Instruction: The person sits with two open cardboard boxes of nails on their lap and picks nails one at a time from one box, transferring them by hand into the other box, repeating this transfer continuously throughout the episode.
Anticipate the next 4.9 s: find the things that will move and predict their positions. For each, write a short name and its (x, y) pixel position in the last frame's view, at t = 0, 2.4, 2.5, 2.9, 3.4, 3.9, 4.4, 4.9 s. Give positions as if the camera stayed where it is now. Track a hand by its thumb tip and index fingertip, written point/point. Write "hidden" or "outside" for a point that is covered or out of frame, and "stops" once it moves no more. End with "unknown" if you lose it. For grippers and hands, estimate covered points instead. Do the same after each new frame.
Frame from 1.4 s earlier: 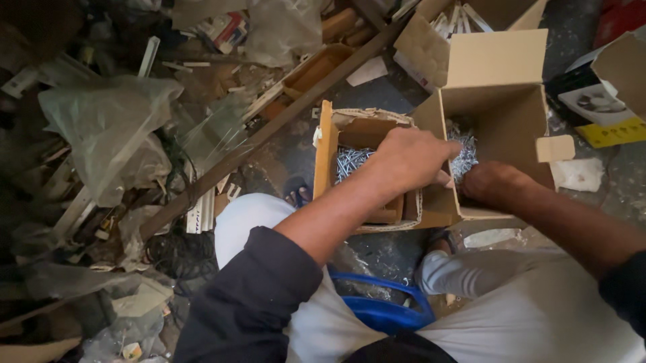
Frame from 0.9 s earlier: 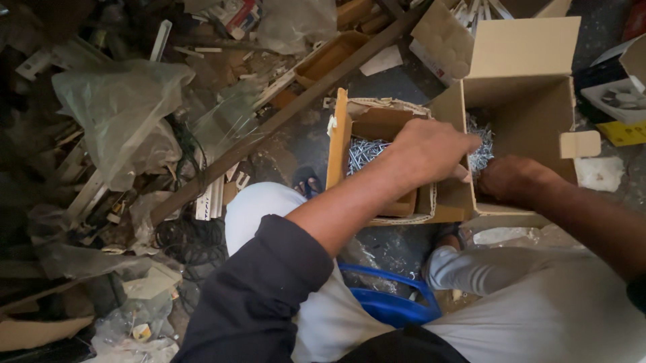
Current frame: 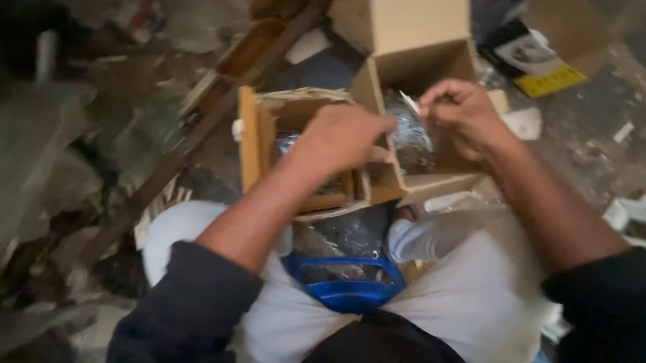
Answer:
few long steel nails: (410, 103) (433, 90) (432, 90) (423, 107) (438, 129) (438, 140) (435, 152) (451, 133)
right hand: (429, 111)/(427, 104) (452, 77)/(447, 74) (451, 77)/(447, 75) (441, 94)/(439, 96) (453, 102)/(433, 101) (446, 120)/(424, 121) (441, 134)/(418, 143) (500, 94)/(445, 99)

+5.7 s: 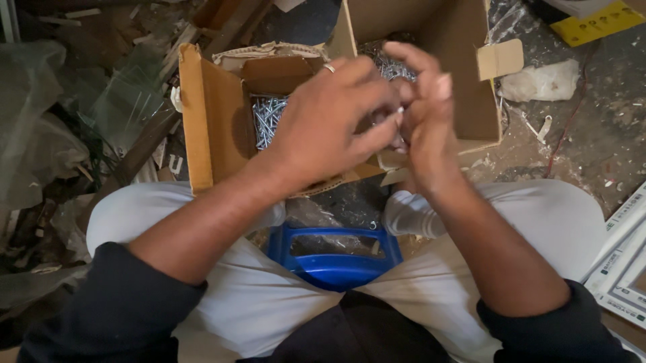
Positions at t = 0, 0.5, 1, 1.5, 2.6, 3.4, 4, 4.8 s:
tall brown cardboard box of nails: (419, 71) (419, 71) (419, 71) (419, 71) (420, 89) (419, 85) (420, 85) (423, 77)
left hand: (390, 126)/(383, 106) (350, 110)/(341, 84) (384, 130)/(394, 113) (359, 103)/(343, 86) (371, 164)/(373, 155) (368, 166)/(369, 155) (372, 172)/(371, 154) (332, 30)/(334, 13)
right hand: (456, 77)/(400, 51) (508, 56)/(470, 32) (506, 53)/(435, 38) (542, 42)/(462, 31) (424, 101)/(416, 86) (404, 75)/(400, 62) (413, 90)/(410, 79) (443, 34)/(427, 26)

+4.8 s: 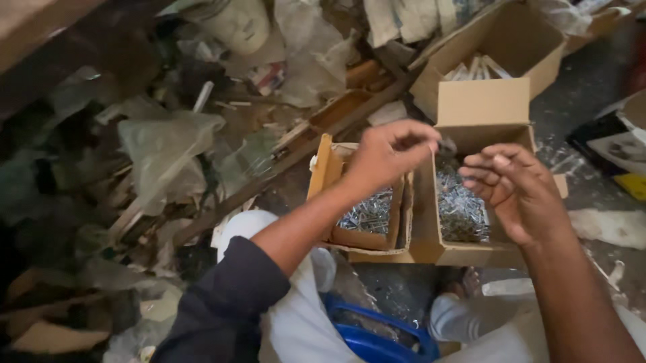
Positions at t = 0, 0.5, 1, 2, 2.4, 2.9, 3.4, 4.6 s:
tall brown cardboard box of nails: (482, 182) (482, 182) (482, 182) (483, 183) (473, 181) (479, 194) (527, 189) (527, 182)
right hand: (500, 160)/(489, 153) (507, 148)/(497, 146) (589, 137)/(577, 138) (459, 168)/(474, 167) (458, 177)/(468, 171) (569, 157)/(579, 158) (582, 124)/(575, 128) (592, 144)/(585, 162)

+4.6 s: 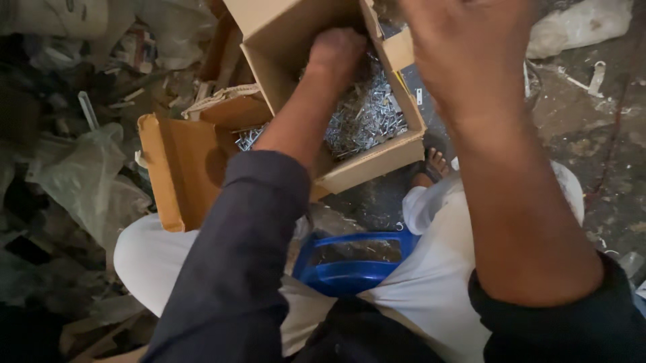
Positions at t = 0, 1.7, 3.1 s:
tall brown cardboard box of nails: (333, 86) (298, 115) (333, 102)
left hand: (355, 55)/(356, 53) (216, 114)/(198, 72) (263, 141)/(253, 119)
right hand: outside/(411, 8) outside (354, 98)/(354, 87)

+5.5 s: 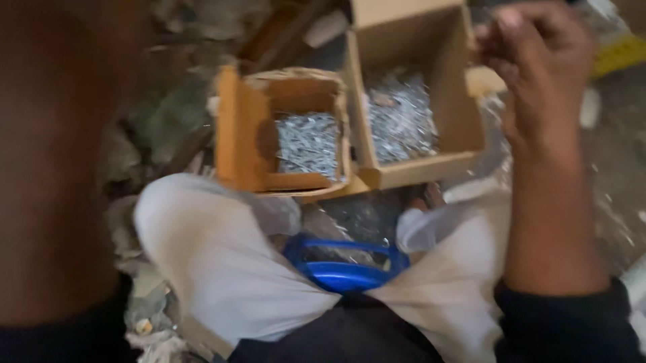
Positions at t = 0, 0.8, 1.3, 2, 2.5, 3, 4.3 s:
left hand: (262, 88)/(247, 54) (318, 73)/(316, 62) (320, 73)/(317, 65) (352, 112)/(355, 98) (338, 111)/(340, 95) (342, 112)/(345, 99) (348, 112)/(351, 97)
right hand: (506, 23)/(502, 27) (393, 109)/(391, 98) (425, 101)/(423, 90) (392, 116)/(389, 101) (381, 130)/(365, 101) (373, 113)/(363, 98) (413, 71)/(409, 64)

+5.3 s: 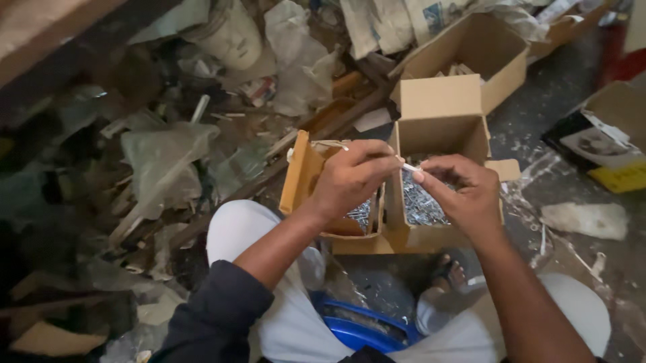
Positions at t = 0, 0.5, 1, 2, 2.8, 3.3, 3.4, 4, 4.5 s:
tall brown cardboard box of nails: (442, 171) (442, 171) (442, 171) (428, 175) (444, 178) stops
handful of mixed nails: hidden hidden hidden hidden hidden (454, 179) (456, 183) (449, 180) (435, 189)
right hand: (418, 176)/(423, 167) (415, 161)/(411, 155) (487, 139)/(487, 140) (385, 190)/(384, 184) (425, 197)/(424, 185) (472, 162)/(467, 168) (471, 159)/(467, 168) (477, 152)/(461, 172) (455, 164)/(439, 175)

